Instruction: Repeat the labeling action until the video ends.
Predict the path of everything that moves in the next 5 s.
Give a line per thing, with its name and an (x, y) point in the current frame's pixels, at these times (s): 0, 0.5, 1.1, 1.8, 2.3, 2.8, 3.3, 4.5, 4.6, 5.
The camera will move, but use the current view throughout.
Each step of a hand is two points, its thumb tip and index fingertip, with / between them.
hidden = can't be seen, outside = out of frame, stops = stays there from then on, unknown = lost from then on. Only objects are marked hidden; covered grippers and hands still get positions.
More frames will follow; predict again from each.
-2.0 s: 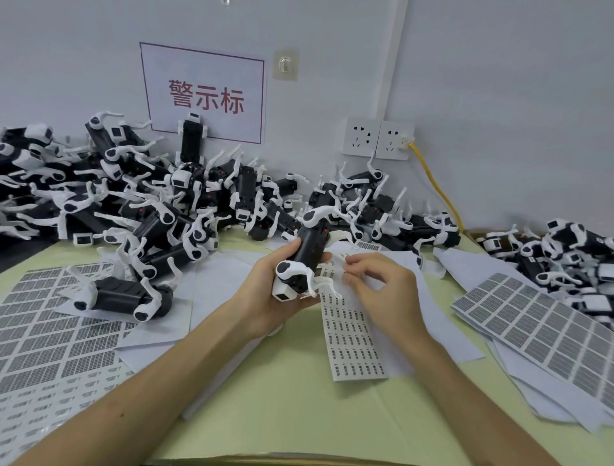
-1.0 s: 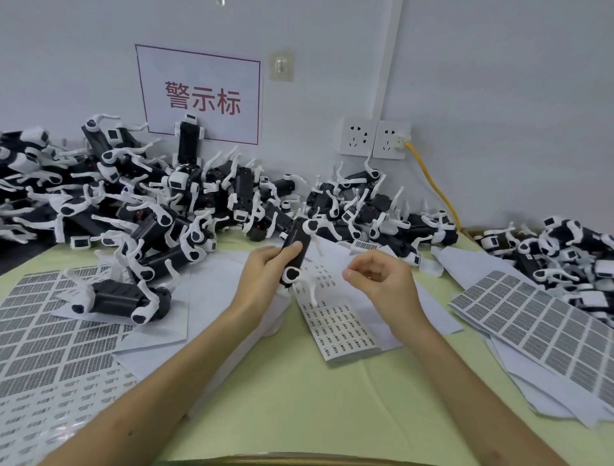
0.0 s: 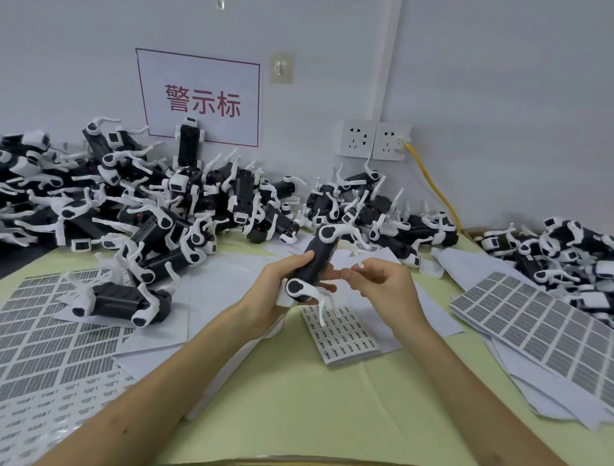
black and white toy robot dog: (315, 262) (319, 265) (321, 266) (313, 258) (324, 278) (325, 282) (325, 282) (325, 283) (326, 283) (330, 286)
left hand: (313, 257)/(333, 267) (317, 257)/(333, 273) (320, 259)/(336, 269) (317, 254)/(322, 261) (337, 281)/(332, 271) (344, 292)/(336, 267) (346, 294)/(335, 268) (349, 298)/(335, 269) (348, 297)/(336, 269) (343, 290)/(345, 277)
right hand: (343, 270)/(349, 278) (344, 276)/(349, 283) (346, 275)/(350, 280) (343, 270)/(340, 276) (340, 269)/(335, 276) (339, 271)/(334, 278) (340, 270)/(335, 275) (339, 271)/(339, 277) stops

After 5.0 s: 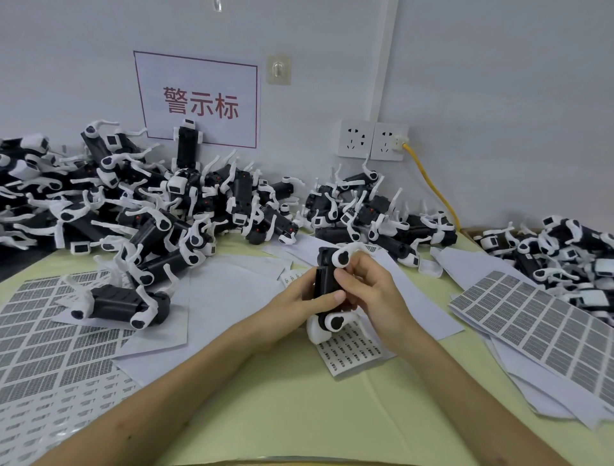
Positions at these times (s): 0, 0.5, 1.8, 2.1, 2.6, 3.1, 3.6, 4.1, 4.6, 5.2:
black and white toy robot dog: (328, 286) (327, 289) (328, 289) (328, 290) (328, 290) (328, 289) (323, 270) (324, 280) (341, 274) outside
small white label sticker: hidden hidden (337, 276) (338, 276) (339, 278) (336, 269) (334, 260) (335, 264) hidden hidden
left hand: (341, 290)/(344, 277) (342, 290)/(347, 279) (342, 288)/(344, 278) (343, 291)/(344, 279) (343, 293)/(344, 283) (344, 296)/(346, 280) (338, 274)/(329, 275) (309, 247)/(346, 288) (271, 248)/(286, 255) (318, 282)/(323, 283)
right hand: (335, 270)/(340, 278) (334, 273)/(346, 284) (341, 283)/(351, 288) (341, 280)/(352, 288) (346, 285)/(353, 290) (335, 274)/(349, 290) (350, 263)/(362, 279) (368, 267)/(343, 249) (371, 258)/(362, 264) (374, 268)/(367, 254)

